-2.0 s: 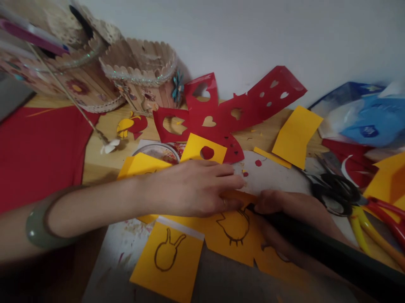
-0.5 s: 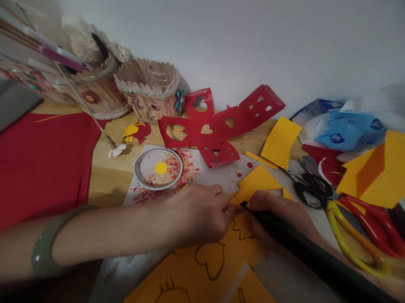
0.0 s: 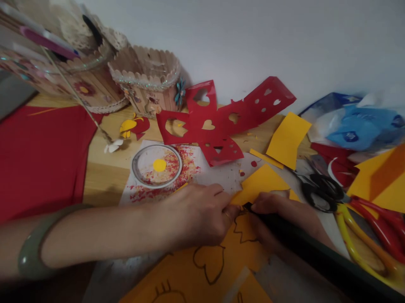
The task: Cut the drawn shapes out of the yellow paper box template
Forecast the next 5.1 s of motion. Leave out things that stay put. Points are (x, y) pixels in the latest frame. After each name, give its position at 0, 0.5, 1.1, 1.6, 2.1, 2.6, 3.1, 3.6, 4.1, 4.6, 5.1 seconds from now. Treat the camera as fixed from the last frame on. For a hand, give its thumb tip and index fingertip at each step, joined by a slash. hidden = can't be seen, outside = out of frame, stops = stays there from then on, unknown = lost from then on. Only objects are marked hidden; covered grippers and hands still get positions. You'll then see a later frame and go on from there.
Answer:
yellow paper box template with drawn shapes: (211, 259) (211, 260) (211, 261) (203, 247) (203, 242) (204, 245) (203, 250) (204, 245) (184, 215) (180, 194) hidden
black craft knife: (313, 252) (310, 251) (308, 248) (349, 232) (366, 253) (324, 246) (312, 250) (332, 231) (382, 252) (378, 242) outside
left hand: (234, 208)/(220, 211) (235, 207)/(217, 214) (234, 208)/(219, 213) (226, 207)/(226, 207) (225, 205)/(227, 201) (233, 203)/(221, 203) (231, 206)/(228, 202) (231, 204)/(229, 201) (221, 204)/(217, 198) (213, 206)/(243, 169) unknown
right hand: (255, 212)/(259, 219) (258, 212)/(261, 221) (256, 213)/(259, 220) (280, 206)/(290, 203) (261, 210)/(256, 208) (253, 205)/(251, 207) (252, 209)/(256, 214) (268, 204)/(273, 204) (277, 207)/(286, 203) (278, 195)/(282, 188) (360, 180)/(336, 178)

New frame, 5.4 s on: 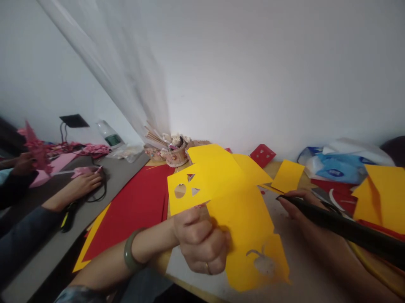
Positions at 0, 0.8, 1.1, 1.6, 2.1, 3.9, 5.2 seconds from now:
yellow paper box template with drawn shapes: (232, 210) (231, 198) stops
black craft knife: (339, 225) (365, 230) (367, 211) (316, 209) (309, 213) (300, 226) (300, 227)
right hand: (283, 196)/(285, 197) (297, 190)/(304, 191) (304, 190)/(312, 193) (262, 203)/(265, 205) (263, 207)/(266, 208) (264, 213)/(266, 215) (266, 216)/(266, 214)

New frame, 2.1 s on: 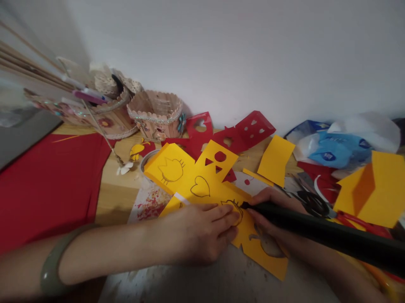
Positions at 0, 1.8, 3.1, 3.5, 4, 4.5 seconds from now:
yellow paper box template with drawn shapes: (204, 188) (203, 188) (203, 189) (202, 197) (200, 236) (200, 238)
black craft knife: (320, 230) (301, 247) (302, 247) (317, 251) (337, 250) (331, 264)
left hand: (232, 235)/(235, 229) (227, 235)/(233, 227) (225, 233)/(233, 229) (229, 190)/(236, 197) (225, 198)/(233, 198) (245, 208)/(222, 203)
right hand: (248, 208)/(251, 208) (248, 215)/(251, 218) (250, 218)/(251, 217) (249, 219)/(253, 219) (252, 217)/(253, 216) (252, 218)/(255, 222)

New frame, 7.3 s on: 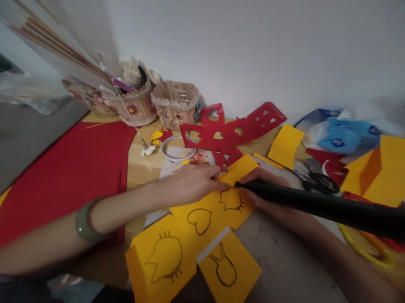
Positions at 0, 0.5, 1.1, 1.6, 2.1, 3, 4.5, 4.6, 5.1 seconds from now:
yellow paper box template with drawn shapes: (201, 220) (202, 220) (202, 220) (201, 220) (201, 220) (201, 221) (229, 246) stops
black craft knife: (316, 203) (307, 207) (305, 211) (305, 212) (303, 211) (307, 214) (314, 215) stops
left hand: (223, 186)/(226, 188) (221, 186)/(221, 183) (220, 186)/(229, 185) (220, 187)/(226, 183) (220, 187)/(221, 183) (219, 186)/(223, 184) (223, 209)/(235, 204) stops
right hand: (243, 189)/(244, 187) (241, 189)/(242, 188) (243, 191)/(245, 190) (245, 191)/(247, 191) (245, 192)/(247, 192) (247, 195)/(250, 195) (250, 197)/(252, 198) (250, 197)/(252, 198) (252, 198)/(255, 200)

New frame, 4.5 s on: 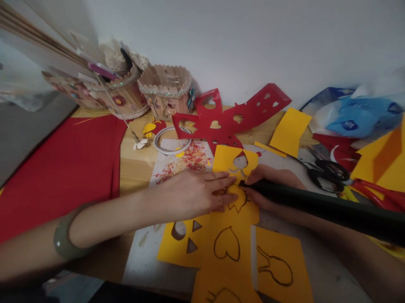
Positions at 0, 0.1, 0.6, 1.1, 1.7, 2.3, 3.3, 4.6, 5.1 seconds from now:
yellow paper box template with drawn shapes: (227, 240) (227, 240) (227, 241) (227, 241) (229, 242) (234, 237) outside (196, 223) (184, 210)
black craft knife: (320, 205) (318, 206) (317, 205) (315, 203) (367, 184) (361, 215) outside outside (330, 210)
left hand: (221, 202)/(233, 197) (221, 201)/(233, 197) (221, 201)/(233, 197) (219, 200)/(233, 196) (226, 196)/(233, 184) (224, 179)/(221, 135) (282, 270)/(276, 228) (218, 181)/(214, 179) (216, 175)/(228, 165)
right hand: (249, 189)/(251, 189) (249, 189)/(251, 189) (251, 190)/(255, 192) (252, 190)/(254, 192) (269, 164)/(276, 162) (277, 158)/(272, 146) (324, 191)/(325, 189) (316, 164)/(302, 152) (254, 193)/(261, 189)

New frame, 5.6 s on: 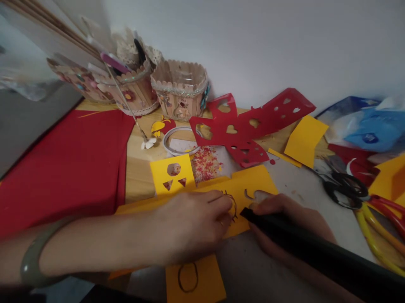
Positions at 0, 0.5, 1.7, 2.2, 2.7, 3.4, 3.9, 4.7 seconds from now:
yellow paper box template with drawn shapes: (189, 223) (190, 212) (190, 208) stops
black craft knife: (316, 255) (317, 245) hidden hidden (283, 252) (307, 246) (305, 247) (314, 251)
left hand: (223, 222)/(220, 222) (224, 215)/(227, 213) (226, 221)/(234, 204) (228, 220)/(236, 203) (228, 221)/(235, 203) (232, 225)/(235, 202) (229, 223)/(235, 203) (233, 225)/(234, 203)
right hand: (253, 216)/(257, 215) (249, 208)/(256, 208) unknown

